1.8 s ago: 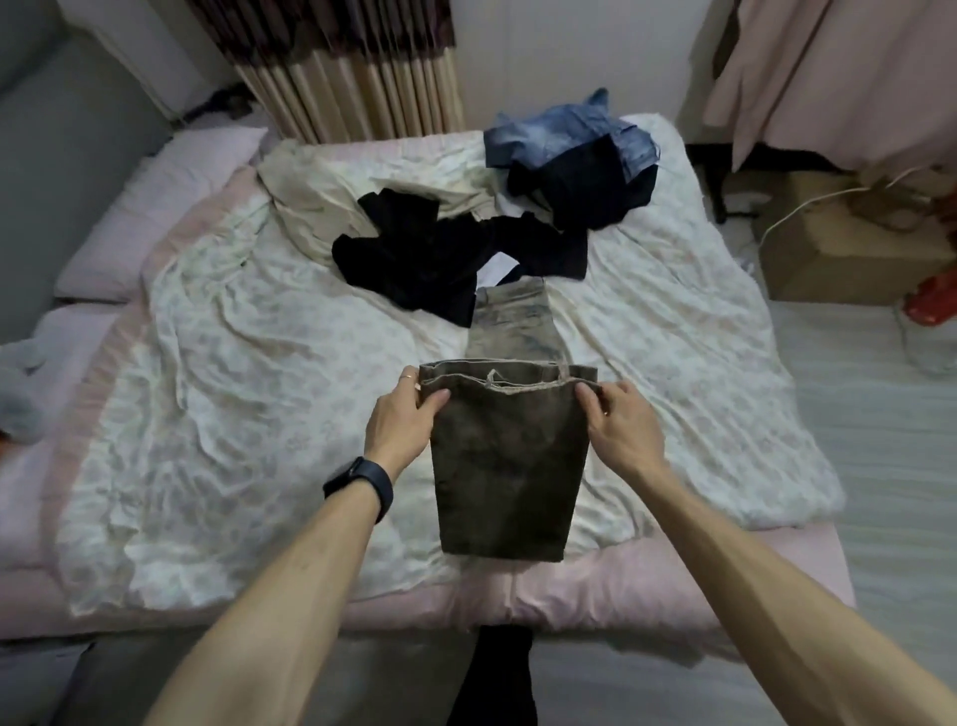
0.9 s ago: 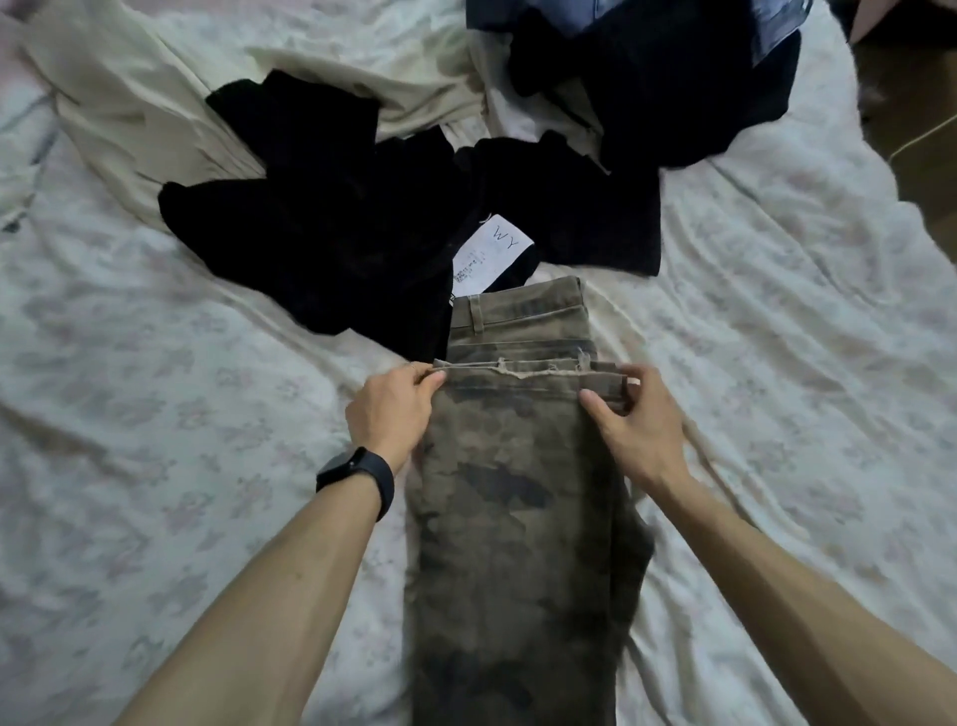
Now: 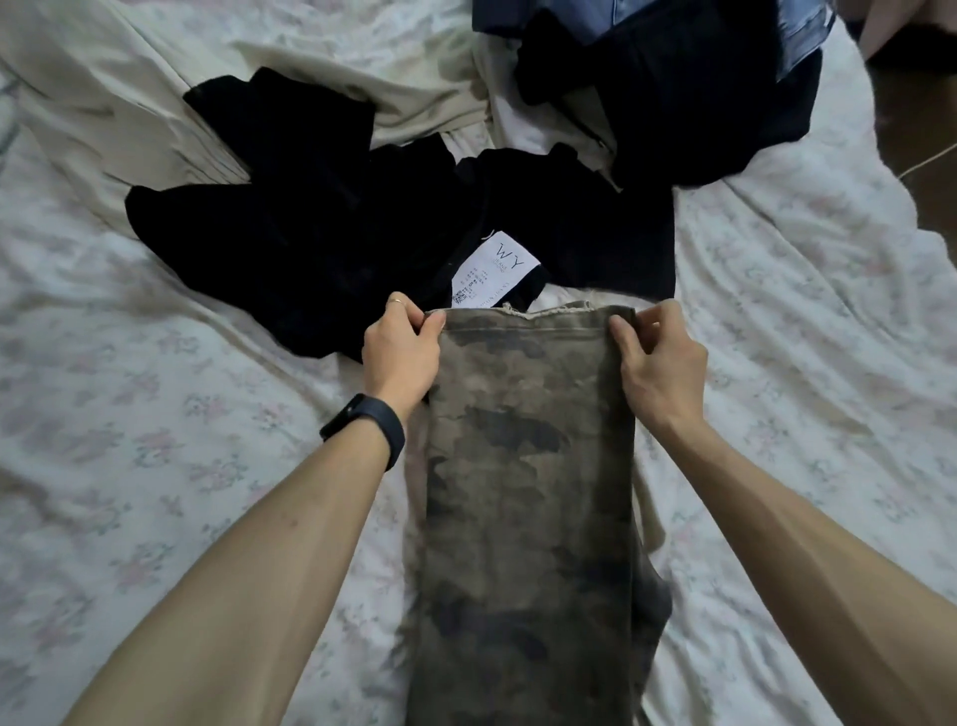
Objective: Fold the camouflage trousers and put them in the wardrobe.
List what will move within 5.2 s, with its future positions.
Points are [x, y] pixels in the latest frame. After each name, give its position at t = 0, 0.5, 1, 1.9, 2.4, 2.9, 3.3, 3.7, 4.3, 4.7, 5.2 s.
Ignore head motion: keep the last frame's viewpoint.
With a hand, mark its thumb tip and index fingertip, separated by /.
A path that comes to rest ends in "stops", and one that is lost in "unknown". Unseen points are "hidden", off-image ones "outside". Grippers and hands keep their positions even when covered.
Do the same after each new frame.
camouflage trousers: [528, 516] [521, 511] [521, 533] [536, 582] [532, 545] [538, 563] [542, 582] outside outside outside outside
left hand: [434, 307]/[418, 327] [509, 528]/[507, 468] [439, 723]/[403, 686] outside outside/[505, 673] outside outside outside outside outside outside/[540, 680]
right hand: [618, 315]/[635, 330] [536, 536]/[544, 476] outside outside [568, 714]/[578, 641] outside outside outside outside outside outside/[585, 689]

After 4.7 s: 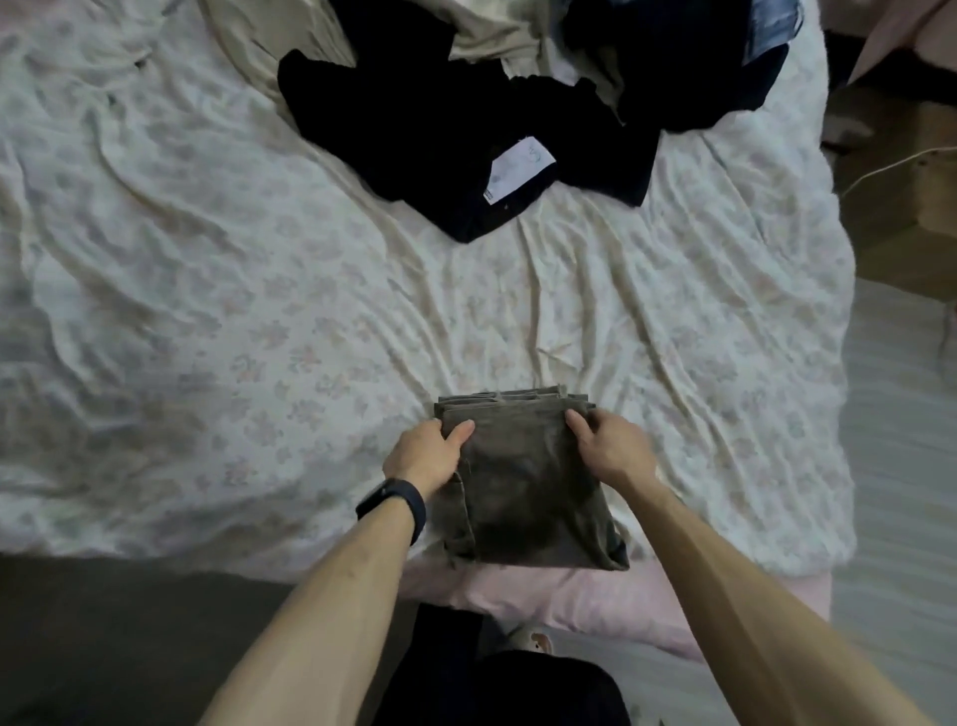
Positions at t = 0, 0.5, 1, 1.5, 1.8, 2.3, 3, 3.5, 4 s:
camouflage trousers: [523, 482] [518, 461] [515, 464] [517, 466] [524, 480] [555, 451] [550, 447] [484, 285] hidden
left hand: [471, 417]/[449, 449] [512, 441]/[507, 397] [506, 437]/[504, 402] [515, 413]/[504, 390] [527, 401]/[511, 386] [498, 402]/[491, 393] [485, 431]/[483, 387] [318, 301]/[265, 201] unknown
right hand: [572, 409]/[581, 431] [525, 435]/[533, 395] [520, 440]/[523, 406] [523, 485]/[561, 459] [533, 541]/[557, 553] [621, 472]/[648, 459] [602, 483]/[642, 427] [624, 313]/[701, 137] unknown

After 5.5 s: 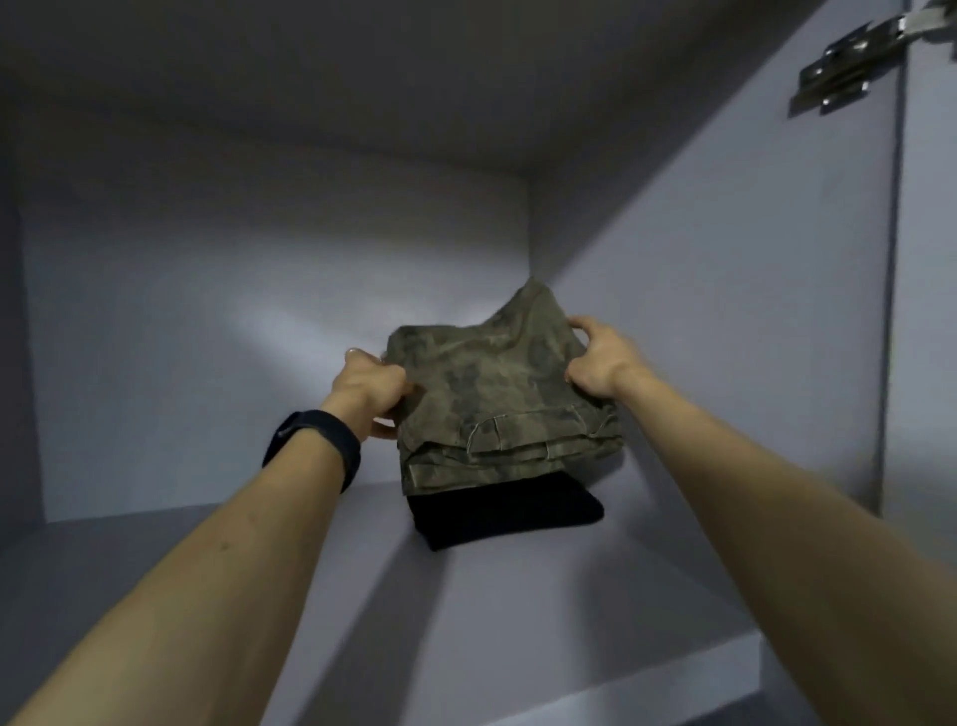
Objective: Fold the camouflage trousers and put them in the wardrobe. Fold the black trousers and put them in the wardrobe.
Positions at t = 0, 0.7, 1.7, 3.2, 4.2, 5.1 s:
camouflage trousers: [501, 397] [490, 460] [485, 472] hidden hidden hidden
left hand: [403, 382]/[395, 373] [426, 439]/[413, 436] [486, 450]/[454, 436] outside unknown
right hand: [564, 365]/[564, 319] [546, 435]/[552, 427] [487, 430]/[489, 424] unknown

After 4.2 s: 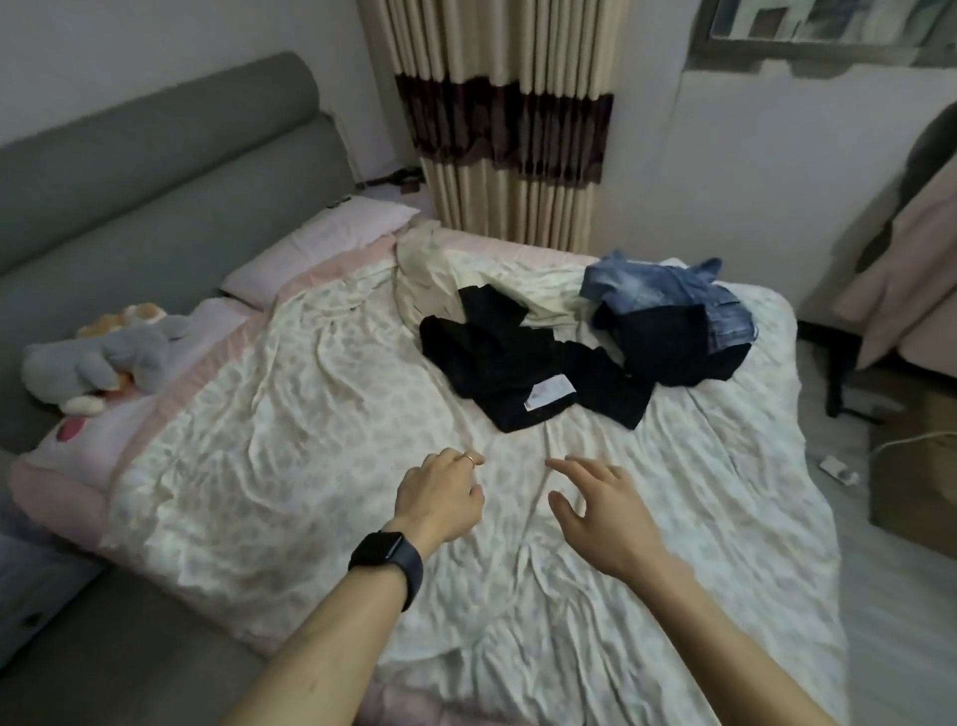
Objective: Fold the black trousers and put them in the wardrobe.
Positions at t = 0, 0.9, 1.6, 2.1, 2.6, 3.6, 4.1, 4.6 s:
black trousers with white tag: [516, 367] [521, 363] [513, 399] [519, 552] [552, 543] [764, 433] outside [856, 189]
left hand: [475, 479]/[481, 452] [507, 422]/[521, 414] [487, 438]/[488, 441] [459, 647]/[463, 648] [577, 685]/[580, 675] [860, 348]/[859, 225] [835, 127]/[828, 108] outside
right hand: [555, 491]/[549, 457] [563, 497]/[582, 477] [538, 481]/[602, 461] outside/[572, 708] [596, 716]/[595, 691] outside outside unknown

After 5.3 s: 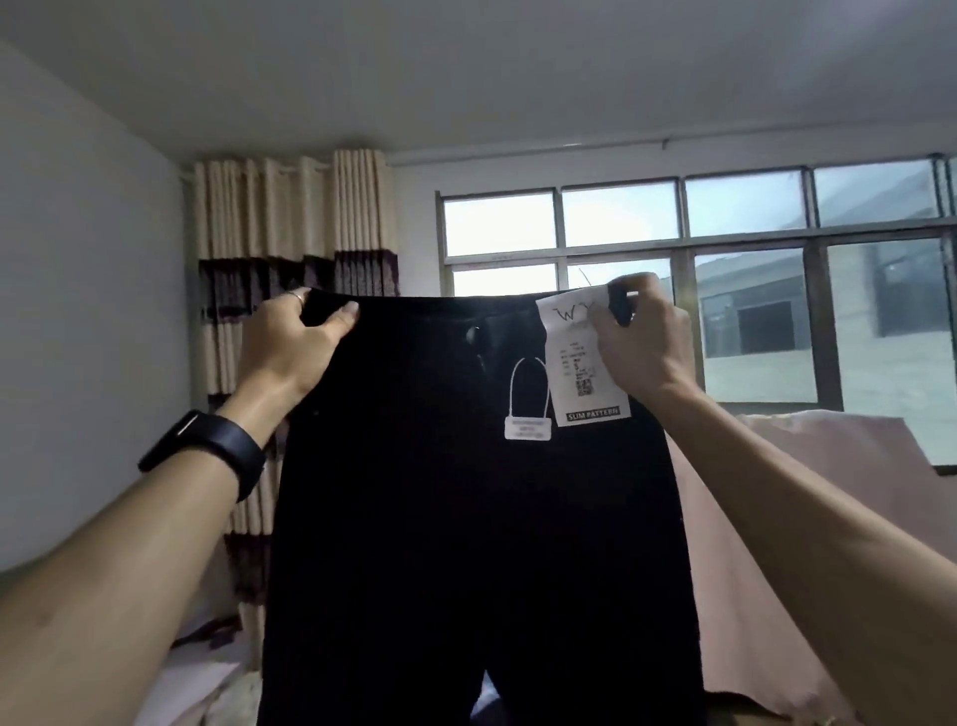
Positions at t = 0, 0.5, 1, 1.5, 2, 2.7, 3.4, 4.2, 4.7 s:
black trousers with white tag: [478, 539] [460, 643] outside outside outside outside outside outside outside
left hand: [355, 294]/[336, 321] [287, 350]/[278, 372] [351, 586]/[338, 588] outside outside outside outside outside outside
right hand: [595, 298]/[610, 289] [589, 333]/[594, 323] [564, 573]/[577, 558] outside/[557, 719] outside outside outside outside outside

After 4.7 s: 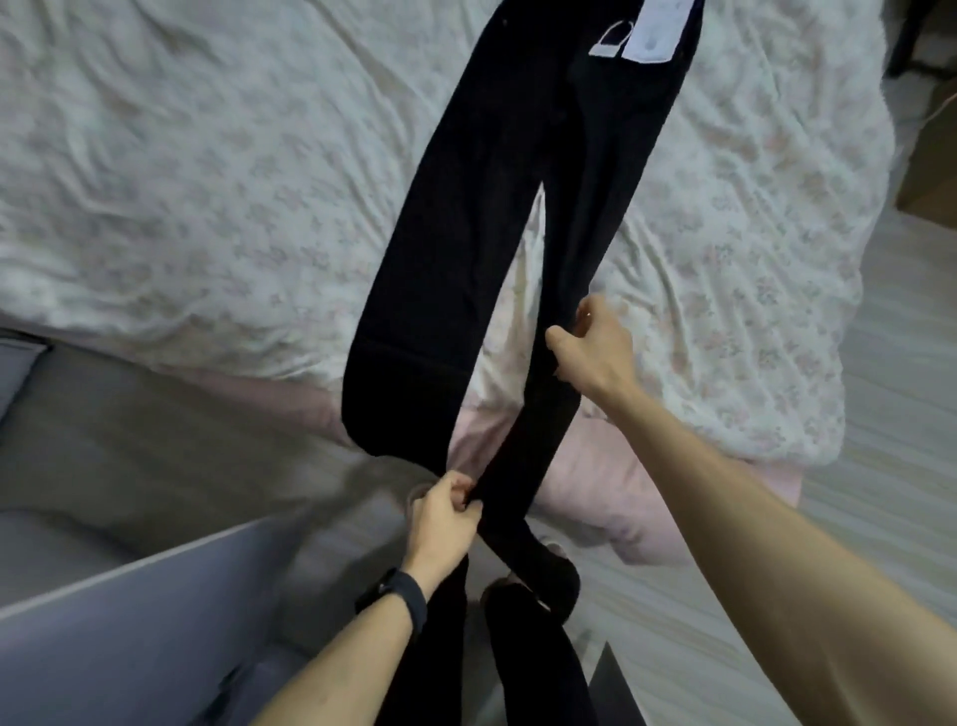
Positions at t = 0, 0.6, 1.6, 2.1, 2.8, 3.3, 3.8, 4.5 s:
black trousers with white tag: [493, 254] [460, 233] [466, 205] [521, 102] [511, 133] [512, 121] [500, 113] [480, 161]
left hand: [477, 507]/[476, 492] [351, 438]/[344, 448] [421, 203]/[419, 185] [559, 100]/[542, 97] [476, 79]/[469, 90] outside [556, 40]/[524, 43] [491, 110]/[489, 121]
right hand: [555, 332]/[567, 326] [385, 288]/[398, 272] [478, 179]/[505, 181] outside/[646, 28] outside outside [532, 117]/[537, 127] [520, 121]/[505, 139]

